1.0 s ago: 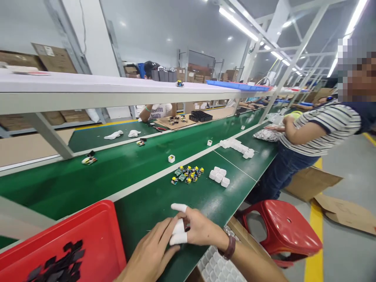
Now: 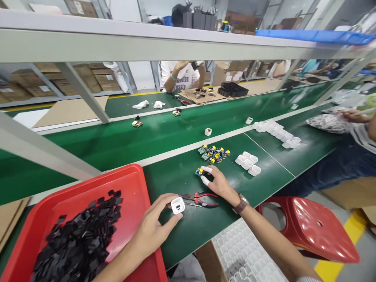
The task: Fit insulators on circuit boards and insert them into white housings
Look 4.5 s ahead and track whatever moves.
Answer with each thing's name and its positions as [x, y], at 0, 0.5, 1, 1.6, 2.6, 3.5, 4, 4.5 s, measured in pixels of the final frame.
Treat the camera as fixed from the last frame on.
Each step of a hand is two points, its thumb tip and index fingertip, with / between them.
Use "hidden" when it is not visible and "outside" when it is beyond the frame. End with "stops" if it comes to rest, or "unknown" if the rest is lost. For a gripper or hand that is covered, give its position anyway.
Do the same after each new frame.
white charger housing: [177, 205] [155, 243] [145, 273] [161, 260] [201, 223] [156, 146] [183, 141] [183, 141]
white charger housing: [254, 170] [254, 170] [254, 170] [254, 170] [254, 170] [246, 171] [218, 183] [174, 201]
circuit board with yellow transformer: [200, 172] [186, 222] [181, 232] [183, 230] [194, 220] [187, 171] [183, 140] [183, 140]
left hand: [177, 214]/[179, 200] [177, 220]/[178, 209] [173, 227]/[179, 218] [178, 226]/[185, 217] [191, 229]/[197, 225] [168, 157]/[161, 149] unknown
right hand: [203, 177]/[199, 169] [200, 229]/[192, 217] [198, 235]/[187, 226] [199, 232]/[191, 222] [213, 205]/[211, 193] [242, 174]/[246, 167] [209, 161]/[206, 158] [217, 177]/[216, 165]

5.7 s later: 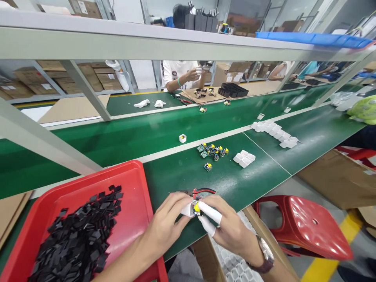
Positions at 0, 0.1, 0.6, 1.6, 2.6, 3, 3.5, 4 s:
white charger housing: [189, 209] [189, 210] [190, 212] [191, 214] [193, 216] [198, 223] [196, 210] [205, 207]
circuit board with yellow transformer: [197, 208] [197, 208] [198, 210] [199, 211] [200, 213] [203, 222] [194, 209] hidden
left hand: [189, 212]/[195, 201] [189, 213]/[195, 202] [190, 214]/[198, 205] [196, 217]/[201, 207] [194, 219]/[201, 208] [197, 224]/[204, 217] [192, 220]/[200, 215] [195, 208]/[197, 213]
right hand: [206, 219]/[200, 205] [205, 220]/[200, 206] [206, 219]/[200, 208] [207, 222]/[203, 208] [208, 222]/[202, 210] [208, 236]/[197, 205] [205, 222]/[203, 197] [241, 171]/[242, 163]

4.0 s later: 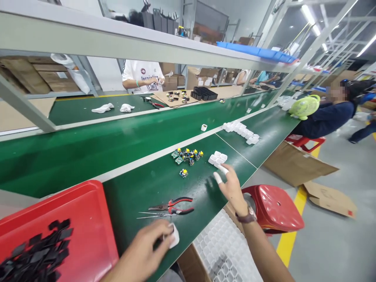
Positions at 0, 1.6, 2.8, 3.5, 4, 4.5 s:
white charger housing: [173, 235] [195, 130] stops
white charger housing: [218, 163] hidden [142, 252] [156, 265] [172, 240] [164, 219]
circuit board with yellow transformer: [184, 173] [196, 182] [143, 256] [161, 247] [169, 244] [157, 215]
right hand: [216, 175]/[216, 167] [193, 188]/[191, 178] [180, 242]/[168, 234] [172, 251]/[172, 223] [195, 211]/[192, 203] [199, 211]/[194, 204]

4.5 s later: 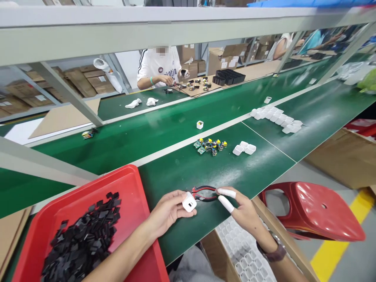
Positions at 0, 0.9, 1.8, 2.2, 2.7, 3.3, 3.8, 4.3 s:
white charger housing: [189, 202] [158, 142] stops
white charger housing: [250, 149] [210, 173] [176, 208] [177, 212] [181, 215] [182, 217] [184, 219] [185, 218]
circuit board with yellow transformer: [180, 195] [158, 141] [158, 141] [158, 141] [158, 141] [158, 141] hidden hidden
circuit board with yellow transformer: hidden hidden [211, 169] [195, 200] [190, 213] [190, 215] stops
left hand: [191, 196]/[191, 201] [194, 183]/[194, 163] [176, 214]/[178, 198] [178, 217]/[180, 199] [183, 219]/[184, 200] [184, 220]/[187, 203] [186, 222]/[189, 206] [187, 223]/[188, 205]
right hand: [221, 199]/[216, 192] [218, 176]/[217, 163] [215, 176]/[216, 163] [206, 201]/[198, 187] [204, 222]/[192, 211] [204, 223]/[193, 212] [205, 226]/[194, 215] [207, 225]/[196, 215]

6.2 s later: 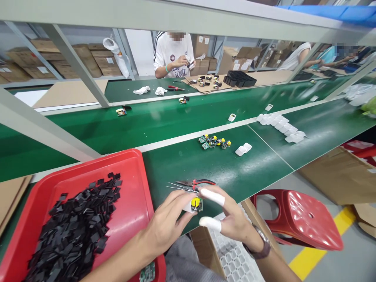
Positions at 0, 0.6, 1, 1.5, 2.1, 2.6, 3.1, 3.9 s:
white charger housing: [190, 205] [221, 205] [209, 201] [178, 139] [190, 111] stops
white charger housing: [240, 150] [240, 150] [240, 150] [240, 150] [210, 158] [196, 172] [175, 192] [187, 199]
circuit board with yellow transformer: [196, 204] [222, 204] [208, 199] [176, 139] [190, 110] stops
circuit board with yellow transformer: hidden hidden hidden hidden hidden [222, 140] [224, 166] [197, 199]
left hand: [191, 212]/[197, 197] [194, 219]/[200, 203] [194, 216]/[200, 216] [173, 148]/[170, 145] [192, 163]/[193, 145] unknown
right hand: [203, 219]/[201, 193] [203, 215]/[199, 193] [218, 191]/[212, 185] [238, 170]/[239, 161] [211, 165]/[208, 163] [221, 144]/[219, 142] [228, 174]/[229, 161] [204, 208]/[201, 196]

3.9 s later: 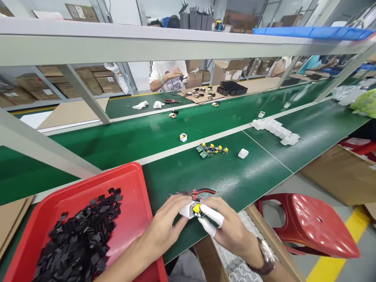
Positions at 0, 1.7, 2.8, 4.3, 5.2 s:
white charger housing: [187, 210] [206, 214] [188, 138] stops
white charger housing: [243, 154] [243, 154] [215, 159] [190, 210] [183, 222]
circuit board with yellow transformer: [197, 210] [202, 213] [189, 137] stops
circuit board with yellow transformer: hidden hidden hidden [204, 206] [193, 221]
left hand: [187, 214]/[194, 203] [198, 221]/[201, 224] [204, 170]/[204, 151] [185, 212]/[196, 200] [187, 220]/[189, 214]
right hand: [206, 219]/[201, 206] [225, 189]/[221, 183] [214, 163]/[216, 149] [213, 214]/[211, 200] [205, 232]/[198, 218]

